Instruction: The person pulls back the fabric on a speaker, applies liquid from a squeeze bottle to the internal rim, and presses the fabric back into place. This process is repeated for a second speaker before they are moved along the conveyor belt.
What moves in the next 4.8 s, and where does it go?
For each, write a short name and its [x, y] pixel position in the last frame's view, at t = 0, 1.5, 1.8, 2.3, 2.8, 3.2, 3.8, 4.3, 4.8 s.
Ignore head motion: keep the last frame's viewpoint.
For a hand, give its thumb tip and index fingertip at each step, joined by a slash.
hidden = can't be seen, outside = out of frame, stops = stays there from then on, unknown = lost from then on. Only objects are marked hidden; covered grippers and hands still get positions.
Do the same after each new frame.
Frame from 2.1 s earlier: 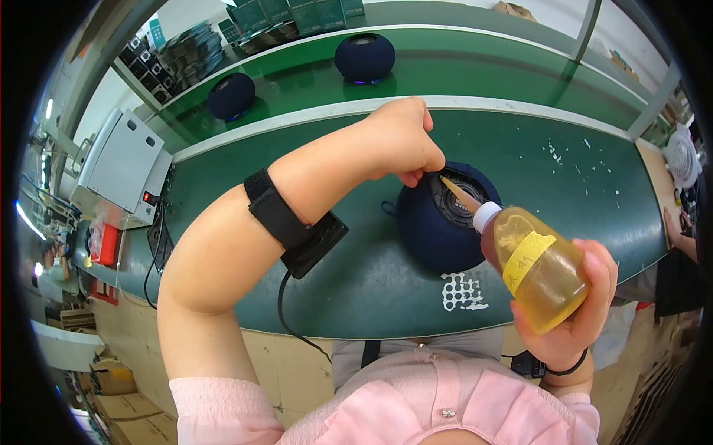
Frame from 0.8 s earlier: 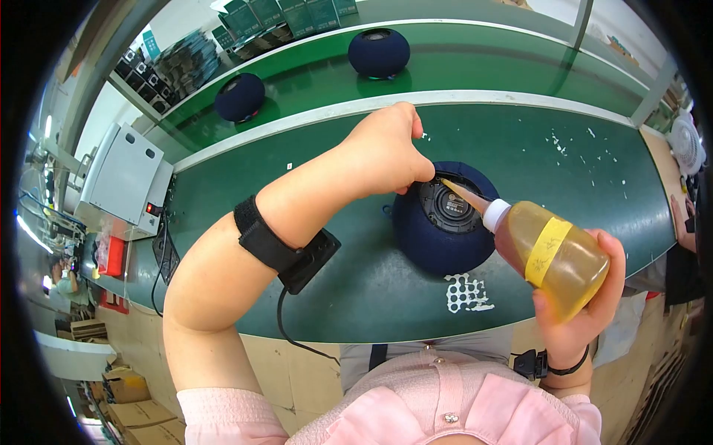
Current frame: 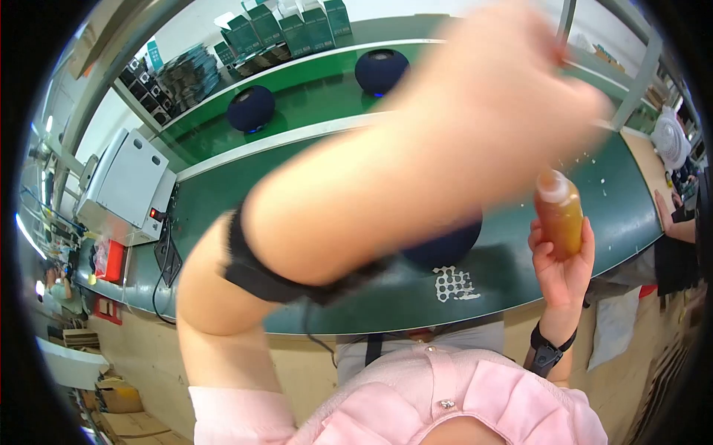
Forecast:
squeeze bottle of yellow liquid: [559, 217] [659, 310] [651, 300] [643, 296] [639, 279] [615, 255] [602, 241] stops
round navy fabric speaker: [442, 228] [442, 228] [442, 228] [474, 199] [664, 174] stops
round navy fabric speaker: [382, 72] [382, 72] [382, 72] [382, 72] [382, 72] [382, 72] [486, 42] [474, 49] [501, 107]
left hand: [553, 129]/[530, 112] [416, 371]/[413, 357] [337, 278]/[334, 260] [434, 180]/[430, 184] [553, 128]/[540, 126] [437, 75]/[390, 41] [445, 72]/[402, 41] [453, 74]/[415, 42] [480, 144]/[460, 80]
right hand: [586, 226]/[564, 208] [653, 325]/[647, 290] [649, 319]/[642, 281] [644, 317]/[637, 281] [643, 291]/[628, 263] [626, 264]/[606, 243] [617, 249]/[593, 231] stops

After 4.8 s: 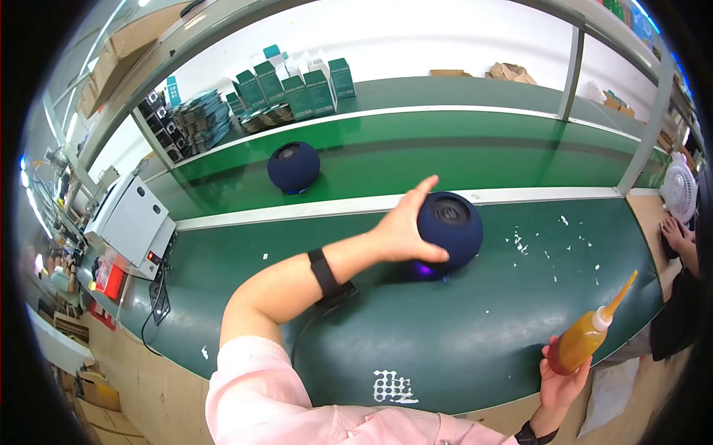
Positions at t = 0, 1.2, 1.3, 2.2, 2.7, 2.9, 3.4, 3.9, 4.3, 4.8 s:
squeeze bottle of yellow liquid: [578, 343] [570, 343] [570, 343] [569, 365] [565, 373] [559, 364] [558, 346] [565, 335] [564, 340] [534, 332]
round navy fabric speaker: [448, 230] [442, 260] [442, 260] [442, 260] [442, 272] [446, 298] [443, 307] stops
round navy fabric speaker: [293, 167] [297, 175] [292, 184] [275, 255] stops
left hand: [440, 252]/[430, 175] [296, 172]/[282, 140] [291, 183]/[279, 150] [404, 232]/[406, 220] [431, 232]/[445, 220] [411, 272]/[423, 252] [419, 277]/[426, 259] [410, 268]/[428, 246] [404, 278]/[405, 251] [405, 282]/[399, 259]
right hand: [591, 353]/[572, 333] [587, 361]/[574, 332] [587, 361]/[575, 331] [585, 376]/[557, 352] [587, 381]/[568, 355] [584, 382]/[571, 352] [584, 367]/[571, 330] [584, 363]/[580, 329] [583, 363]/[580, 327] [536, 357]/[572, 318]

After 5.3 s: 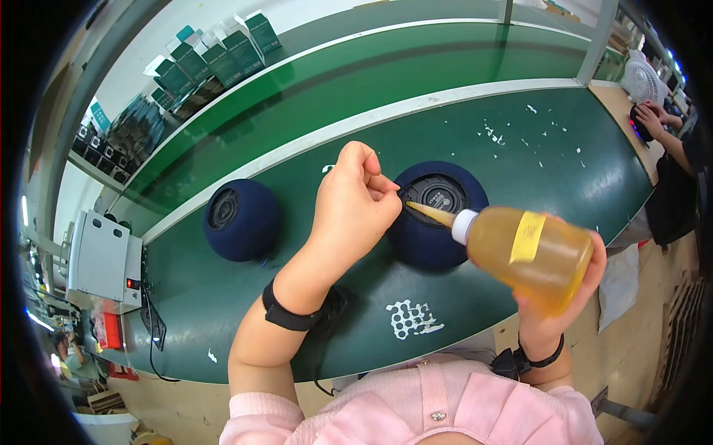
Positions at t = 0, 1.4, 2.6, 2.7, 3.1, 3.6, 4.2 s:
squeeze bottle of yellow liquid: [526, 251] [533, 232] [547, 234] [543, 235] [505, 286] [534, 272] [551, 256]
left hand: [387, 190]/[371, 172] [386, 192]/[378, 173] [411, 169]/[409, 141] [411, 174]/[407, 143] [409, 178]/[404, 149] [412, 179]/[403, 150] [415, 181]/[405, 152]
right hand: [512, 295]/[588, 226] [531, 270]/[584, 211] [542, 273]/[593, 214] [540, 275]/[593, 216] [484, 326]/[568, 286] [509, 302]/[589, 265] [532, 296]/[604, 246]

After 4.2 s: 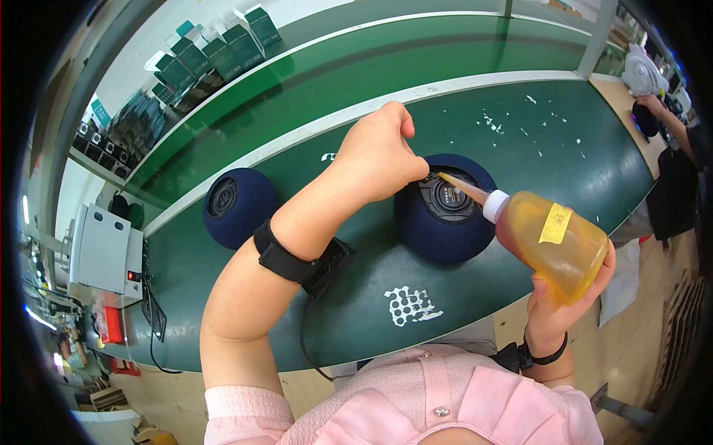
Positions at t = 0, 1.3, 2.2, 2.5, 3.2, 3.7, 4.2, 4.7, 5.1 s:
squeeze bottle of yellow liquid: [549, 240] [547, 249] [543, 249] [545, 250] [542, 251] [506, 285] [527, 277] [540, 270] [543, 248]
left hand: [412, 165]/[402, 137] [445, 151]/[464, 129] [425, 166]/[420, 145] [443, 155]/[446, 137] [421, 158]/[417, 129] [420, 163]/[412, 134] [422, 163]/[411, 135] unknown
right hand: [531, 280]/[603, 231] [514, 291]/[601, 241] [519, 290]/[600, 238] [519, 291]/[598, 238] [520, 295]/[597, 236] [497, 322]/[550, 267] [494, 317]/[584, 274] [517, 321]/[594, 256] [520, 286]/[597, 239]

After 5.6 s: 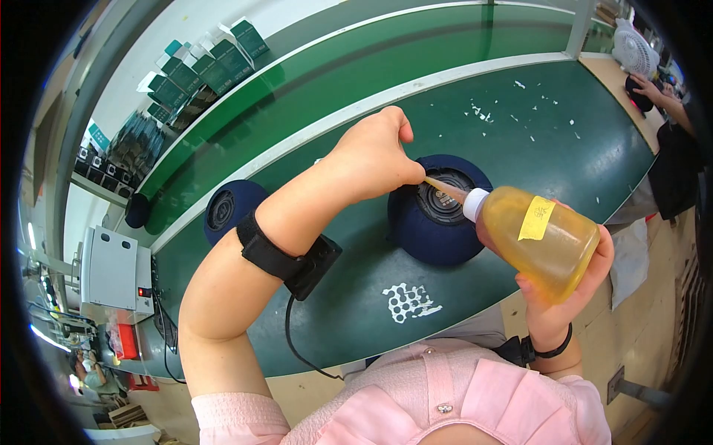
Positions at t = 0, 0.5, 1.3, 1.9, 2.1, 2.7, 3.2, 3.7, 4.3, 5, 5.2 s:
squeeze bottle of yellow liquid: [535, 237] [535, 244] [532, 246] [522, 262] [522, 263] [534, 260] [551, 243] [569, 218] [573, 193] [643, 230] [647, 245]
round navy fabric speaker: [441, 209] [442, 210] [449, 209] [450, 209] [450, 209] [451, 209] [451, 208] [453, 214] stops
left hand: [410, 170]/[398, 142] [441, 160]/[451, 137] [415, 161]/[411, 133] [413, 164]/[410, 133] [415, 162]/[410, 133] [417, 163]/[411, 133] [418, 164]/[413, 134] [418, 168]/[412, 138] [418, 166]/[413, 134] [397, 299]/[390, 277] [424, 304]/[407, 287]
right hand: [510, 283]/[594, 221] [509, 289]/[591, 227] [501, 288]/[589, 237] [489, 304]/[575, 263] [489, 307]/[576, 266] [508, 302]/[593, 255] [533, 281]/[605, 236] [591, 235]/[585, 202] [604, 202]/[568, 176] [645, 239]/[620, 221] [648, 249]/[626, 233]

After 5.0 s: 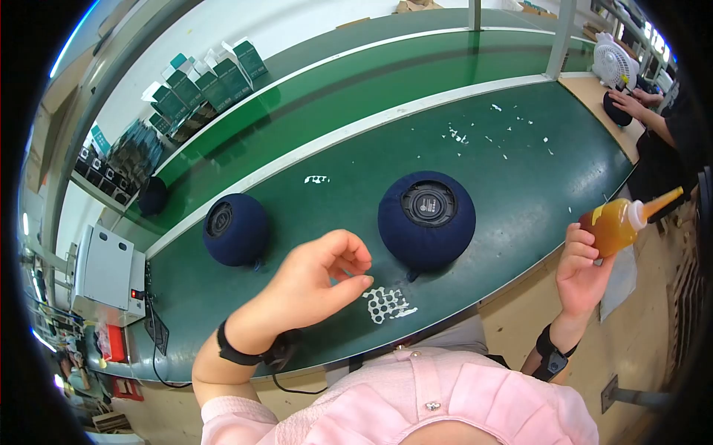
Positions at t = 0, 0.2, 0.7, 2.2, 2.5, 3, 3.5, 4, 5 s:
squeeze bottle of yellow liquid: [609, 227] [615, 241] [605, 242] [525, 222] [525, 222] [497, 213] [476, 222] [417, 293] [455, 261]
round navy fabric speaker: [427, 221] [427, 221] [479, 170] [582, 103] stops
round navy fabric speaker: [237, 229] [237, 229] [237, 229] [322, 209] [355, 204] [367, 226] [364, 231] [367, 225] [371, 225]
left hand: [371, 289]/[365, 269] [398, 300]/[383, 286] [455, 201]/[431, 195] [301, 197]/[285, 193] [344, 171]/[343, 150] [330, 207]/[317, 184] [333, 215]/[318, 199] stops
right hand: [613, 236]/[584, 221] [618, 246]/[591, 231] [609, 247]/[585, 235] [549, 226]/[510, 214] [551, 223]/[515, 207] [531, 222]/[508, 192] [486, 242]/[517, 197] [425, 328]/[460, 282] [434, 305]/[508, 245]

